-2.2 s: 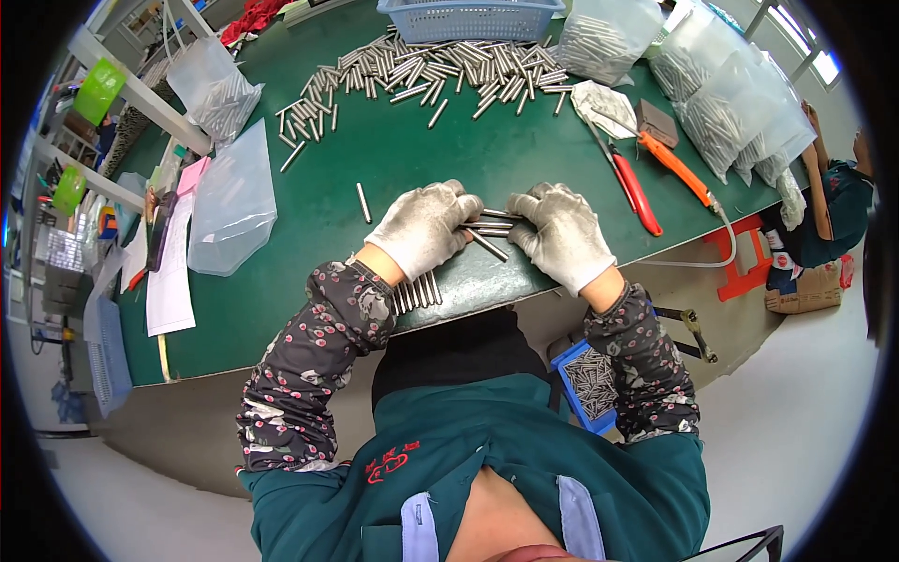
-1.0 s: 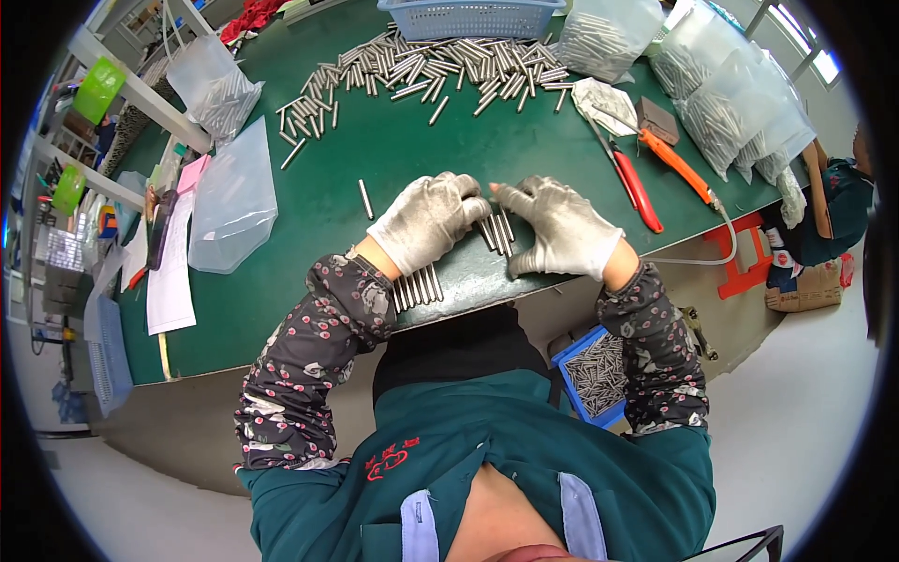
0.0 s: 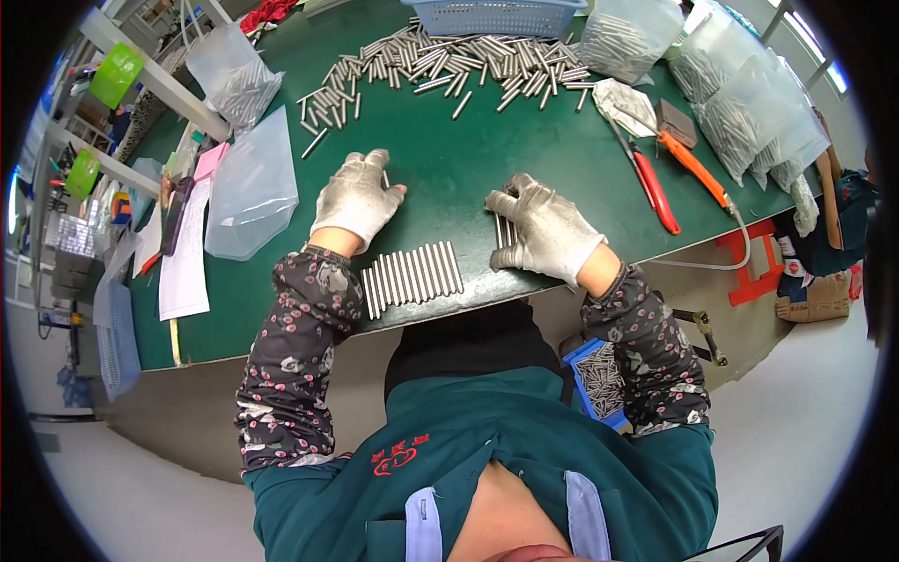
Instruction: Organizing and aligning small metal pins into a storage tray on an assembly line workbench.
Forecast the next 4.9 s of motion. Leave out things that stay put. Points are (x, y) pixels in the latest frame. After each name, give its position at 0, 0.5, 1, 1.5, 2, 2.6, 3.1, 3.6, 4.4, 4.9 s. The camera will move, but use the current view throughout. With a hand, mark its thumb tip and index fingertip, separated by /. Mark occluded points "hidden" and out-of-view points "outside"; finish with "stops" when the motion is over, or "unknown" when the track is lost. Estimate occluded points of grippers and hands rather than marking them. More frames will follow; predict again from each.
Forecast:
row of metal pins: (412, 277) (412, 277) (412, 277) (434, 266) (443, 271) (465, 269) stops
small bunch of metal pins: (503, 232) (471, 260) hidden hidden hidden hidden hidden hidden hidden hidden
handful of metal pins: hidden hidden hidden hidden (543, 83) (531, 167) (544, 206) (544, 211) stops
metal pin: (385, 178) (415, 189) hidden hidden hidden hidden hidden hidden hidden hidden
left hand: (396, 187)/(383, 158) (413, 200)/(412, 171) (444, 233)/(439, 179) (413, 315)/(424, 248) (421, 329)/(419, 253) (437, 260)/(449, 196) (504, 222)/(519, 186) (516, 221)/(546, 199) stops
right hand: (499, 264)/(494, 202) (485, 238)/(484, 190) (512, 197)/(509, 194) (489, 279)/(485, 234) (493, 113)/(512, 76) (528, 222)/(526, 191) (579, 225)/(577, 212) (599, 212)/(598, 207) (580, 196)/(590, 195) (585, 199)/(568, 193)

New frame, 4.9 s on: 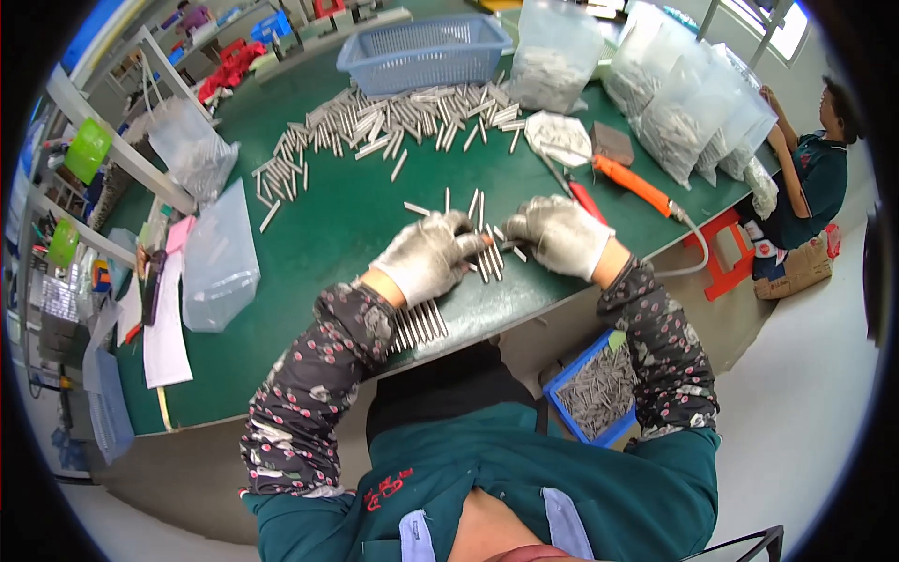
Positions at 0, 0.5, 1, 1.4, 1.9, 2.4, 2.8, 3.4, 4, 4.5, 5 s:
left hand: (464, 271)/(486, 245) (463, 269)/(485, 243) (459, 270)/(486, 243) (457, 269)/(485, 243) (464, 270)/(487, 243) (470, 268)/(497, 241) (471, 264)/(497, 239) (450, 269)/(482, 242) (460, 273)/(487, 244) (452, 268)/(485, 239) (443, 268)/(477, 238)
right hand: (527, 239)/(510, 235) (517, 248)/(499, 244) (533, 241)/(533, 235) (504, 223)/(510, 219) (511, 225)/(513, 216) unknown

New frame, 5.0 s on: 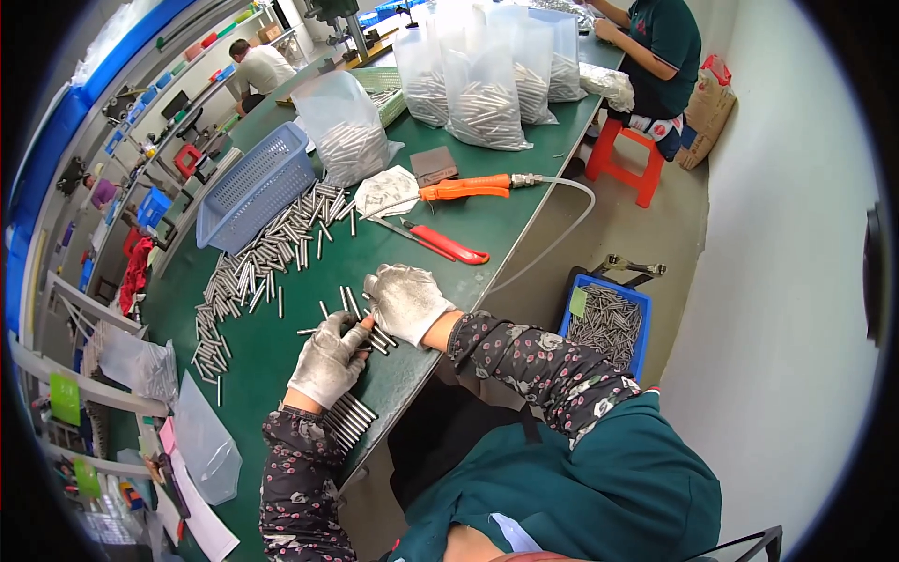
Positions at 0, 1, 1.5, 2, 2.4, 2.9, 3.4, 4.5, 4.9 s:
handful of metal pins: (378, 339) (389, 329) (386, 332) (347, 333) (353, 330) (361, 326) (369, 321) (387, 326) (407, 321)
left hand: (359, 360)/(368, 321) (377, 349)/(383, 316) (371, 352)/(377, 319) (324, 346)/(341, 316) (293, 345)/(312, 310) (300, 349)/(312, 317) (348, 352)/(356, 315) (375, 330)/(378, 313) (394, 314)/(394, 314)
right hand: (374, 304)/(378, 295) (387, 294)/(387, 285) (381, 296)/(384, 290) (346, 301)/(352, 292) (325, 292)/(326, 284) (320, 298)/(321, 293) (375, 291)/(369, 284) (400, 285)/(392, 280) (425, 274)/(413, 270)

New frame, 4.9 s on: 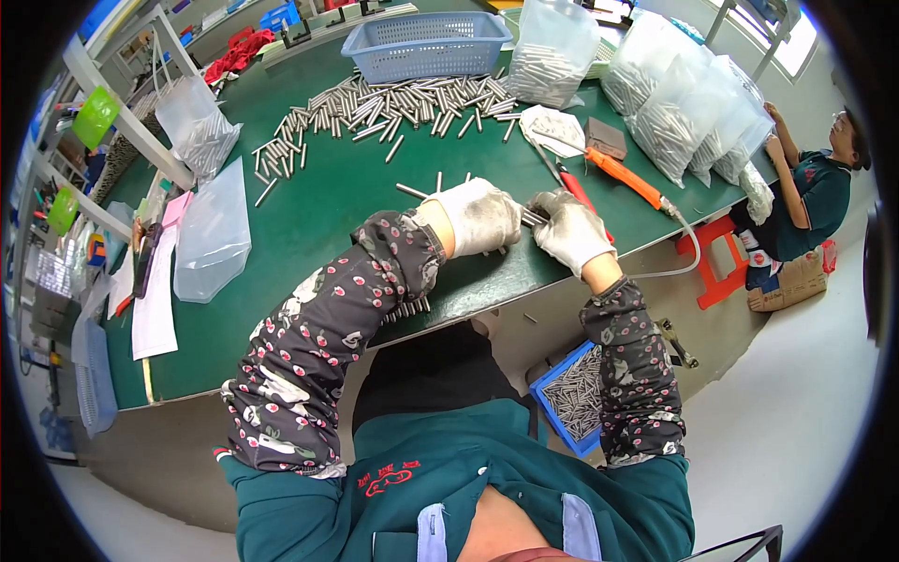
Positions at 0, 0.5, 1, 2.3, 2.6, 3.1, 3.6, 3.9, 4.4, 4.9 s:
row of metal pins: (407, 308) (407, 308) (407, 308) (407, 308) (407, 308) (380, 300) (393, 300) (394, 302) (388, 304) (410, 297)
handful of metal pins: (500, 249) (482, 244) (463, 240) (480, 240) (465, 258) (436, 276) hidden hidden hidden hidden
left hand: (494, 235)/(493, 234) (503, 212)/(488, 201) (439, 237)/(458, 222) (470, 248)/(446, 243) (434, 243)/(443, 235) (360, 367)/(349, 273) (366, 372)/(361, 290) (366, 370)/(362, 290) (356, 356)/(350, 281) (443, 213)/(424, 191)
right hand: (544, 221)/(534, 210) (539, 227)/(542, 214) (504, 227)/(511, 201) (499, 240)/(492, 226) (483, 243)/(466, 228) (462, 333)/(427, 247) (450, 278)/(434, 233) (493, 197)/(480, 192) (491, 184)/(493, 176) (490, 193)/(494, 185)

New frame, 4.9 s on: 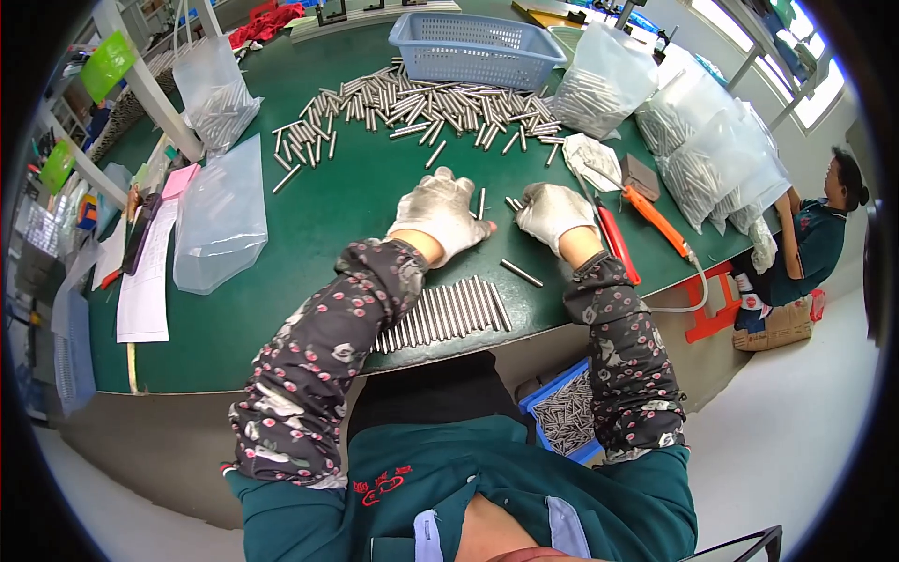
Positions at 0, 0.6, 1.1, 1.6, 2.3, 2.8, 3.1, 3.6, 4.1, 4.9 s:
row of metal pins: (435, 313) (435, 313) (435, 313) (435, 313) (459, 309) (467, 308) (470, 305) (426, 314) stops
metal pin: (482, 204) (464, 196) (470, 220) hidden hidden hidden hidden hidden hidden hidden
metal pin: (511, 205) (506, 264) hidden hidden hidden hidden hidden hidden hidden hidden
metal pin: (518, 202) (513, 261) hidden hidden hidden hidden hidden hidden hidden hidden
left hand: (481, 227)/(460, 201) (447, 207)/(445, 192) (443, 214)/(451, 207) (529, 238)/(525, 219) (464, 290)/(513, 249) (464, 298)/(510, 248) (432, 319)/(479, 254) (273, 326)/(250, 275) (271, 322)/(247, 275) (275, 328)/(253, 276)
right hand: (526, 213)/(528, 205) (523, 268)/(525, 265) (524, 259)/(524, 257) (531, 221)/(535, 214) (521, 270)/(512, 256) (532, 281)/(524, 255) (534, 310)/(531, 271) (519, 347)/(517, 294) (551, 294)/(553, 277) (519, 348)/(519, 253)

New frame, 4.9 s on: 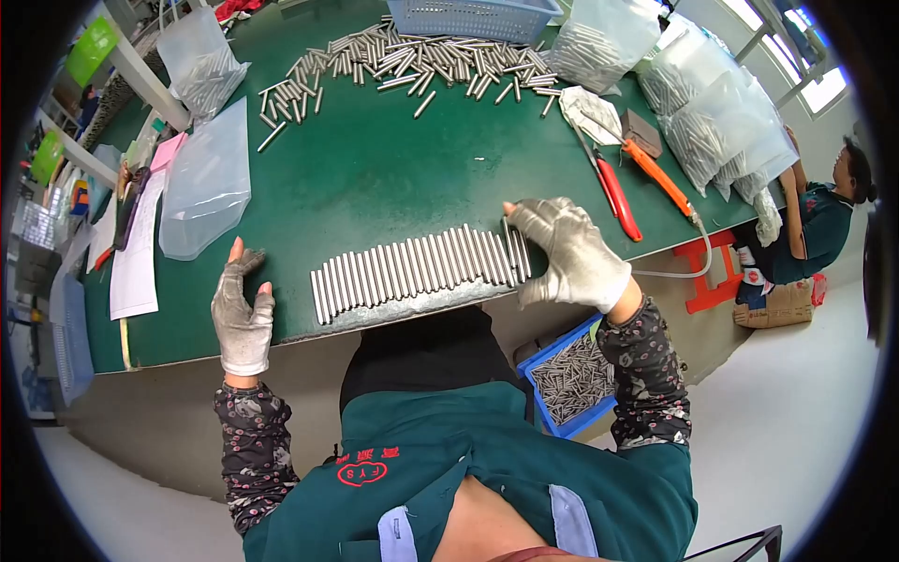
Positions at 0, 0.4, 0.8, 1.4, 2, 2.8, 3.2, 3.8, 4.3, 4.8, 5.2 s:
row of metal pins: (417, 267) (415, 271) (408, 271) (419, 267) (430, 263) (436, 264) (420, 267) (446, 263) (450, 260) (454, 260) (460, 257)
left hand: (261, 291)/(237, 239) (264, 292)/(248, 251) (266, 293)/(243, 243) (396, 338)/(395, 255) (418, 305)/(408, 224) (407, 288)/(391, 211) (376, 328)/(370, 238) (412, 324)/(416, 245) (406, 326)/(410, 245) (402, 327)/(409, 248) (425, 337)/(428, 252)
right hand: (512, 306)/(511, 205) (495, 309)/(485, 215) (472, 313)/(461, 223) (477, 303)/(463, 220) (470, 298)/(467, 211) (493, 282)/(486, 188) (498, 292)/(499, 212) (503, 283)/(496, 205) (510, 280)/(509, 211) (538, 278)/(527, 217) (535, 291)/(537, 231)

